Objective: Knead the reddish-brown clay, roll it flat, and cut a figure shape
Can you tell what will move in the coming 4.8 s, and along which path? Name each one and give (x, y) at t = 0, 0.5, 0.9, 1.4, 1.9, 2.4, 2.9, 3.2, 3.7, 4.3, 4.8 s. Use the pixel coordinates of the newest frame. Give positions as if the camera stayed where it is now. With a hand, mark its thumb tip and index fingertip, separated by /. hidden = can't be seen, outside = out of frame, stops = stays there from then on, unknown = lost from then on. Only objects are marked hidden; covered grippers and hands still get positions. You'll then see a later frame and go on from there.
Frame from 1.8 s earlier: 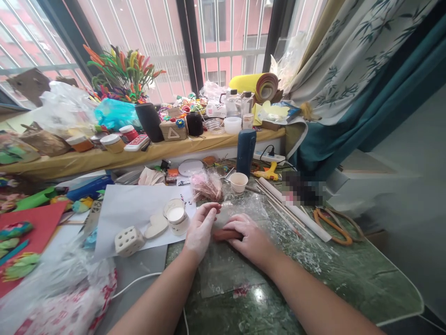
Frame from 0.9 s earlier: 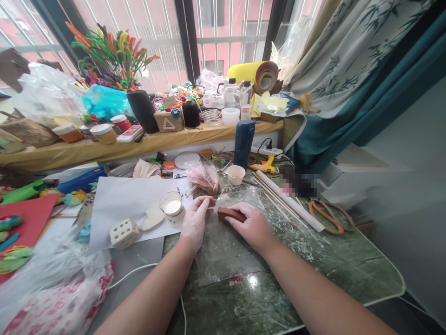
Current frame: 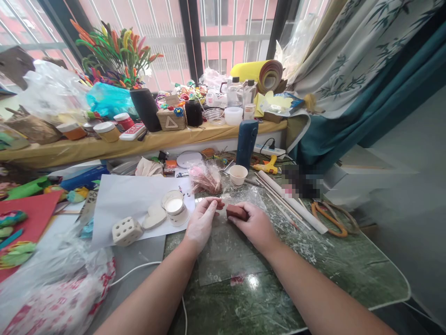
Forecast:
left hand: (217, 202)/(220, 202) (233, 220)/(230, 210) (223, 209)/(217, 197) (229, 216)/(224, 200) (229, 214)/(226, 203) (213, 200)/(214, 198) (228, 214)/(222, 203) (214, 200)/(215, 199) (216, 202)/(217, 201) (231, 214)/(227, 203) (229, 215)/(226, 206)
right hand: (232, 217)/(232, 212) (231, 217)/(233, 210) (238, 211)/(239, 203) (236, 218)/(232, 209) (235, 216)/(233, 205) (232, 217)/(229, 207) (229, 221)/(227, 209) (231, 218)/(231, 212) (234, 215)/(232, 208) (236, 211)/(236, 203) (232, 219)/(230, 207)

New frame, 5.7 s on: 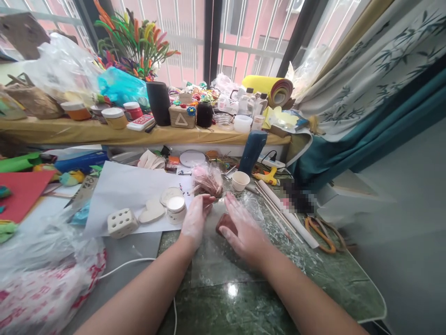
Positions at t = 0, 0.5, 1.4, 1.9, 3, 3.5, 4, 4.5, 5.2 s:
reddish-brown clay slab: (226, 225) (228, 226) (232, 227) (232, 230) (226, 220) (220, 222) (218, 221) (215, 221) (293, 186)
left hand: (201, 196)/(209, 198) (197, 197)/(206, 198) (232, 242)/(238, 216) (229, 242)/(237, 217) (215, 204)/(214, 200) (210, 197)/(210, 198) (209, 196)/(208, 197) (213, 199)/(212, 198) (206, 194)/(212, 197)
right hand: (220, 231)/(222, 200) (206, 236)/(208, 208) (242, 218)/(236, 209) (235, 245)/(231, 220) (238, 239)/(234, 222) (214, 234)/(216, 205) (216, 230)/(214, 207) (214, 233)/(212, 208) (287, 197)/(294, 173)

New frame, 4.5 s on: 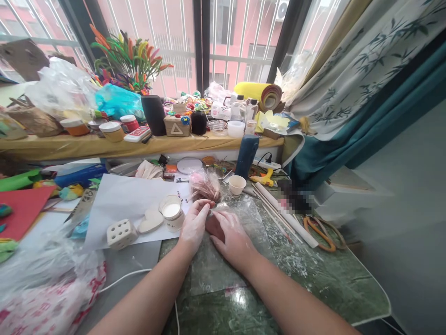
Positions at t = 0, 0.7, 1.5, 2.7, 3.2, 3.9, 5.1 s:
reddish-brown clay slab: (215, 226) (284, 186) (227, 234) (239, 244) (232, 223) (236, 226) (232, 232)
left hand: (211, 204)/(211, 203) (203, 200)/(210, 202) (208, 202)/(213, 203) (213, 204)/(218, 208) (209, 202)/(213, 205) (234, 237)/(240, 218) (234, 236)/(236, 218)
right hand: (215, 238)/(211, 213) (279, 197)/(285, 174) (221, 244)/(218, 224) (240, 246)/(236, 242) (238, 242)/(237, 236) (243, 228)/(241, 212) (242, 242)/(229, 226)

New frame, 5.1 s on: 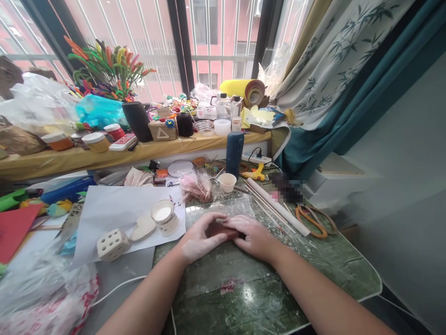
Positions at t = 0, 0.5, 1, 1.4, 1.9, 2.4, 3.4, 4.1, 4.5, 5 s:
reddish-brown clay slab: (224, 231) (228, 234) (232, 238) (235, 241) (232, 238) (225, 236) (231, 240) (232, 240) (232, 240) hidden
left hand: (225, 235)/(227, 217) (250, 238)/(243, 208) (256, 256)/(249, 216) (242, 215)/(241, 209) (245, 210)/(242, 216) (246, 205)/(239, 215) (243, 210)/(237, 218) (241, 215)/(235, 224) (243, 210)/(238, 221) (246, 224)/(239, 232)
right hand: (235, 240)/(221, 226) (256, 198)/(247, 202) (261, 198)/(250, 202) (263, 196)/(252, 201) (261, 196)/(251, 200) (265, 196)/(254, 201) stops

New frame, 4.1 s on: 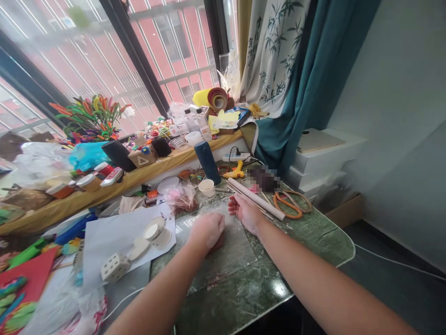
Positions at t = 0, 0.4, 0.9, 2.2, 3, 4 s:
reddish-brown clay slab: (217, 242) (215, 242) hidden (192, 251) hidden (184, 254)
left hand: (221, 217)/(219, 227) (221, 212)/(220, 223) (227, 224)/(223, 233) (194, 257)/(194, 230) (191, 241)/(197, 230) (189, 234)/(198, 229)
right hand: (234, 193)/(232, 199) (233, 194)/(231, 199) (234, 195)/(231, 200) (173, 224)/(188, 232) (165, 246)/(184, 255) (177, 232)/(192, 239)

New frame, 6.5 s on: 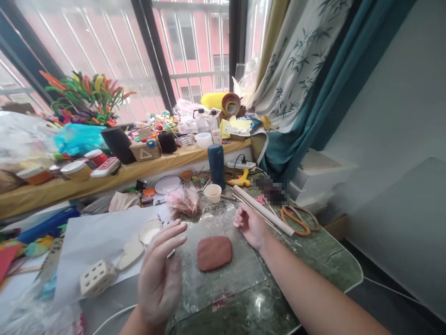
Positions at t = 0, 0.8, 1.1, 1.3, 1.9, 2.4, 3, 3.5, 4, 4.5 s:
reddish-brown clay slab: (215, 253) (226, 251) (226, 251) (226, 251) (226, 248) (226, 249) (226, 245) (224, 243) (222, 238) (216, 241)
left hand: (178, 246)/(191, 227) (231, 261)/(233, 238) (231, 260)/(232, 238) (232, 260)/(231, 238) (225, 262)/(232, 249) (226, 266)/(232, 239) (222, 261)/(232, 245) (218, 256)/(224, 243) (217, 246)/(223, 237) (223, 243)/(218, 229)

